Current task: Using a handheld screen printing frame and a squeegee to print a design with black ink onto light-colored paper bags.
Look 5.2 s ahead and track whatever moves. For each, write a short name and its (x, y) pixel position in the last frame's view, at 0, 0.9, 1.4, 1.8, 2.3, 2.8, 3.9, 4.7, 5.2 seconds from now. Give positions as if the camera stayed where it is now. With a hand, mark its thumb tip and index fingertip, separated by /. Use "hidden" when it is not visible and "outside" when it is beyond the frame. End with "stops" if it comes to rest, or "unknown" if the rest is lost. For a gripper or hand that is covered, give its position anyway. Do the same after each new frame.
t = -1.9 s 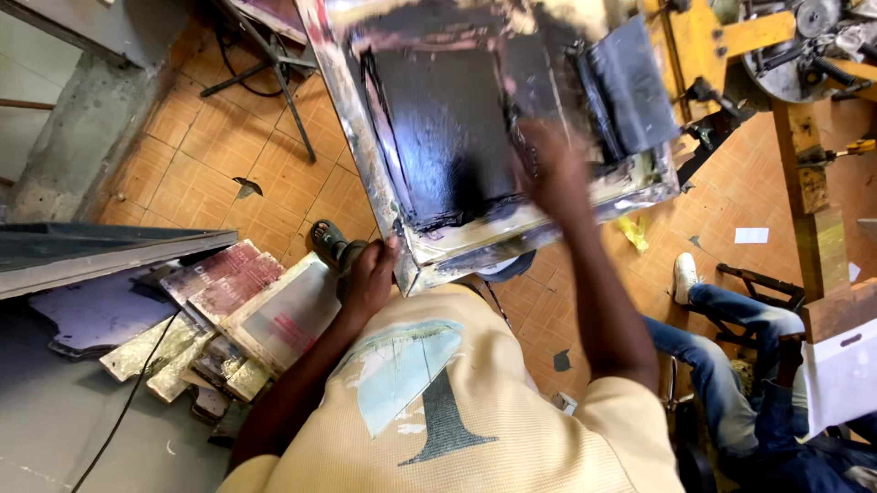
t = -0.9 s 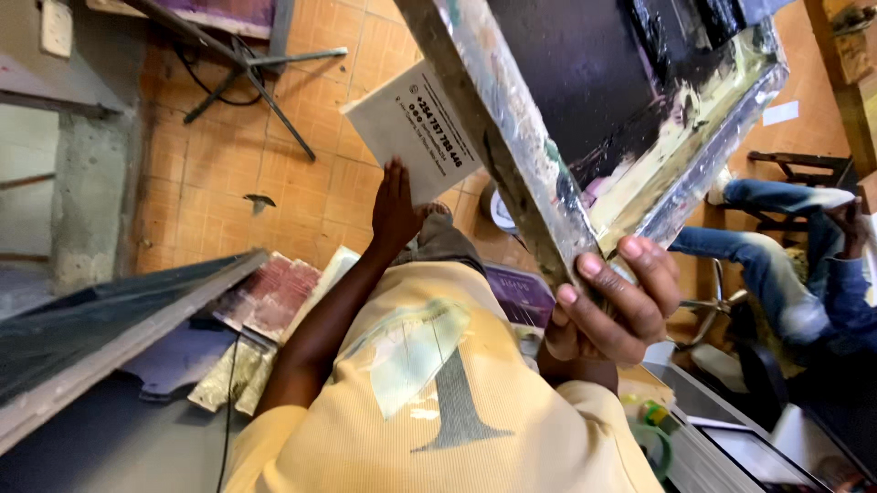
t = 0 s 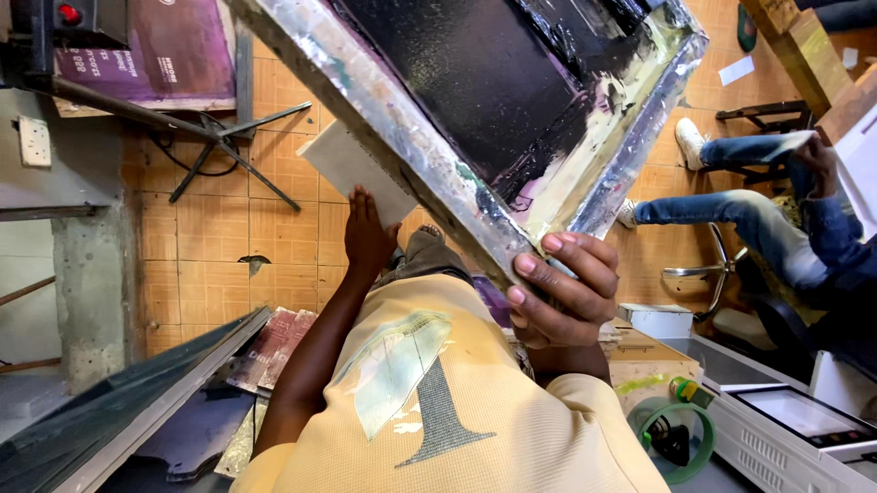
ink-stained screen printing frame: (486, 68) (484, 74) (485, 73) (482, 74) (478, 68) (473, 65) (468, 59) (475, 52) (480, 41)
white paper bag: (359, 167) (359, 176) (357, 175) (357, 178) (356, 178) (356, 178) (356, 177) (356, 176) (339, 161)
white paper bag: (861, 164) (861, 164) (861, 164) (861, 164) (861, 164) (861, 164) (861, 164) (861, 164) outside
yellow rotating printing press carousel: (802, 48) (802, 48) (802, 48) (802, 48) (802, 48) (802, 48) (802, 48) (802, 48) (849, 34)
left hand: (401, 225)/(370, 195) (404, 227)/(372, 198) (405, 226)/(373, 197) (406, 227)/(374, 198) (407, 228)/(375, 199) (407, 229)/(375, 200) (407, 227)/(376, 199) (407, 226)/(374, 197) (390, 213)/(360, 180)
right hand: (510, 306)/(506, 297) (508, 306)/(503, 304) (511, 301)/(504, 304) (508, 300)/(500, 304) (503, 300)/(495, 303) (499, 301)/(492, 302) (497, 298)/(487, 298) (517, 300)/(508, 301) (532, 305)/(521, 303)

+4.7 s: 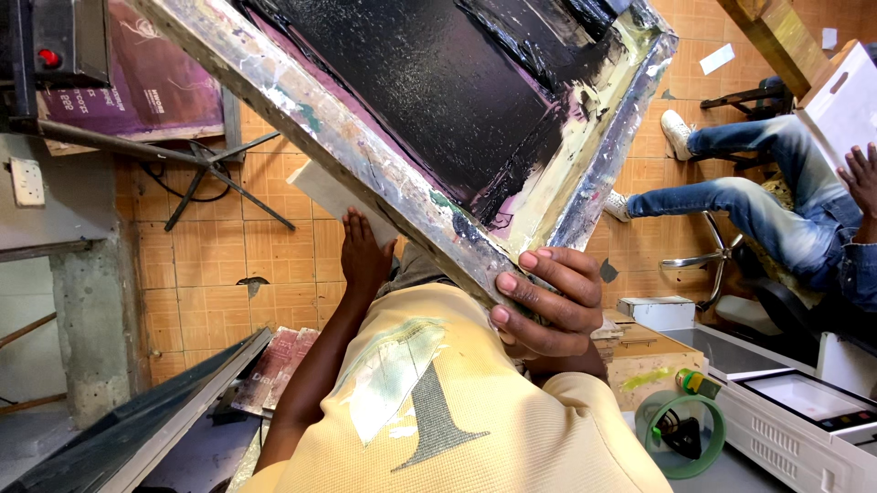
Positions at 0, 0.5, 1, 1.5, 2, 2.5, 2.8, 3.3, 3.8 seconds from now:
ink-stained screen printing frame: (438, 75) (442, 65) (434, 62) (429, 76) (440, 77) (506, 75) (440, 78) (410, 117) (413, 112)
black squeegee: (596, 11) (596, 11) (596, 11) (596, 11) (596, 11) (596, 11) (596, 11) (596, 11) (485, 45)
white paper bag: (343, 194) (324, 181) (239, 120) hidden hidden hidden hidden hidden hidden
white paper bag: (846, 116) (869, 114) (814, 209) (667, 250) (532, 220) (400, 190) (304, 167) hidden hidden
yellow rotating printing press carousel: (778, 38) (794, 40) (745, 77) (661, 113) (681, 74) (708, 18) outside outside outside
left hand: (397, 240)/(363, 214) (380, 229)/(347, 198) (294, 151)/(262, 146) (421, 249)/(409, 252) (435, 245)/(421, 249) (419, 219)/(397, 217) (398, 207)/(383, 220) (355, 221)/(371, 210) (391, 252)/(380, 244)
right hand: (500, 315)/(491, 317) (515, 319)/(504, 318) (508, 316)/(494, 317) (500, 320)/(487, 318) (522, 334)/(509, 331) (621, 346)/(616, 324) (482, 309)/(474, 311) (402, 293)/(400, 287) (476, 41)/(491, 23)

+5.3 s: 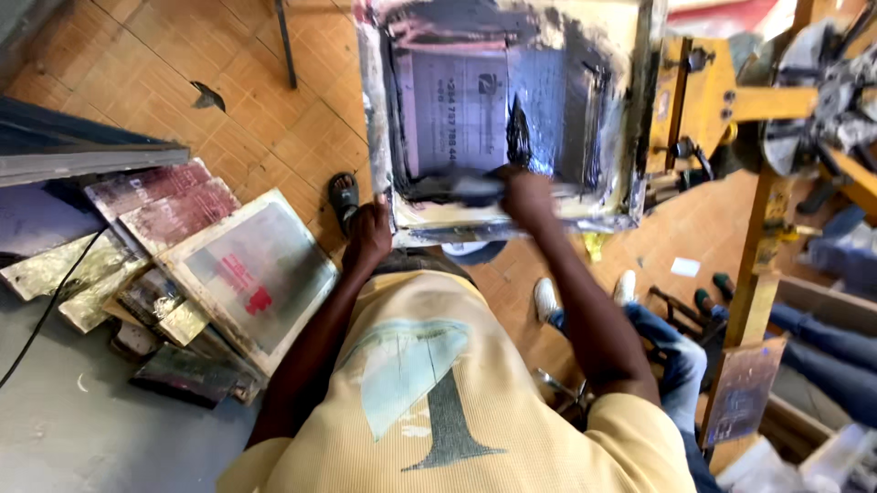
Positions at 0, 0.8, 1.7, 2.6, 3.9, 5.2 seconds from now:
ink-stained screen printing frame: (507, 110) (506, 101) (509, 88) stops
black squeegee: (486, 188) (547, 67) (380, 117) (562, 98) (511, 3) (602, 86)
left hand: (382, 207)/(379, 189) (388, 202)/(382, 189) (385, 185)/(380, 179) (363, 169)/(372, 195) (385, 185)/(380, 199) (375, 177)/(376, 191)
right hand: (515, 194)/(500, 175) (579, 70)/(582, 68) (448, 101)/(433, 102) (567, 122)/(571, 110) (529, 114)/(496, 108) (571, 131)/(577, 126)

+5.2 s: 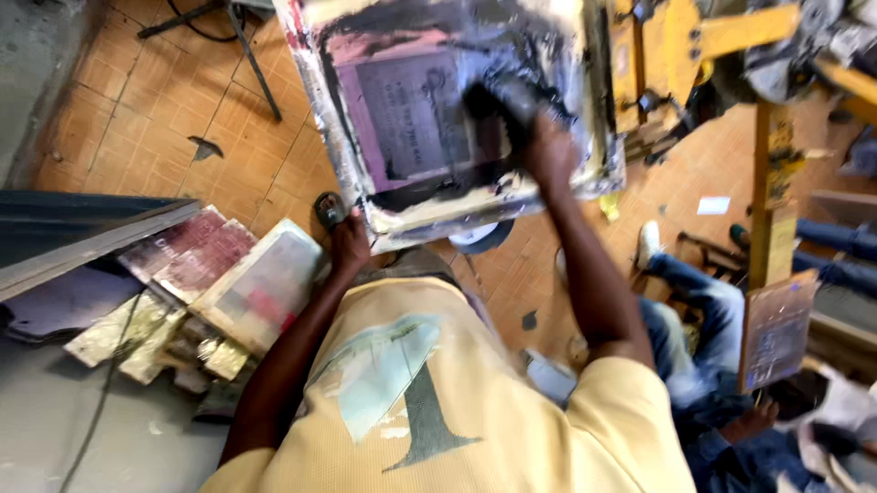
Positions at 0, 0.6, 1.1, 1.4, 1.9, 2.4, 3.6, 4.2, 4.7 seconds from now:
ink-stained screen printing frame: (459, 99) (457, 121) (450, 132) (447, 134) (459, 119) (459, 110) (454, 110) (456, 106) (490, 143)
black squeegee: (510, 116) (556, 124) (487, 173) (436, 186) (446, 101) (393, 45) (595, 80) (585, 78) (585, 78)
left hand: (357, 211)/(364, 220) (365, 221)/(369, 231) (365, 220)/(372, 236) (368, 228)/(375, 233) (380, 241)/(379, 227) (358, 219)/(369, 231) (350, 212)/(360, 232) (359, 222)/(358, 227) (374, 306)/(401, 308)
right hand: (529, 128)/(535, 120) (550, 143)/(566, 135) (477, 177)/(492, 181) (427, 181)/(457, 188) (457, 111)/(471, 77) (419, 39)/(392, 31) (586, 94)/(606, 67) (505, 155)/(503, 137) (382, 356)/(395, 348)

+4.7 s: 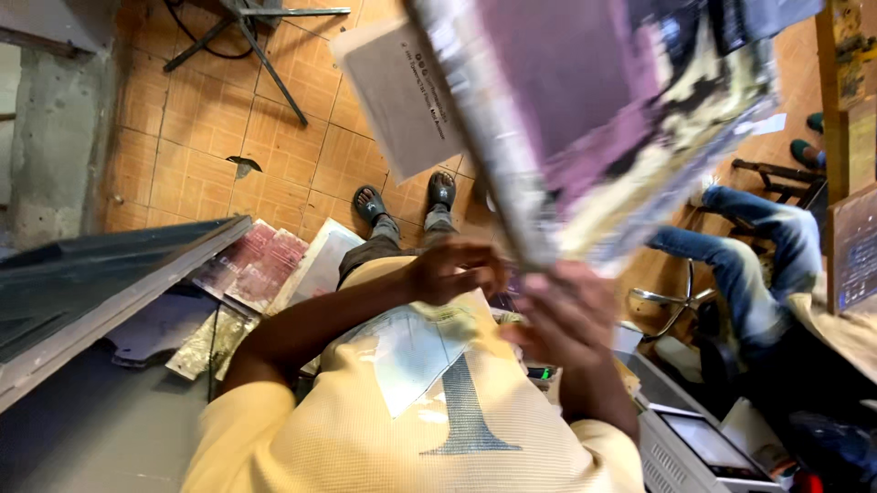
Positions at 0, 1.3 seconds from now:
ink-stained screen printing frame: (589, 82) (610, 53)
yellow rotating printing press carousel: (850, 75) (835, 181)
left hand: (483, 274)/(502, 273) (345, 96)/(358, 112)
right hand: (503, 319)/(518, 309) (624, 422)/(652, 404)

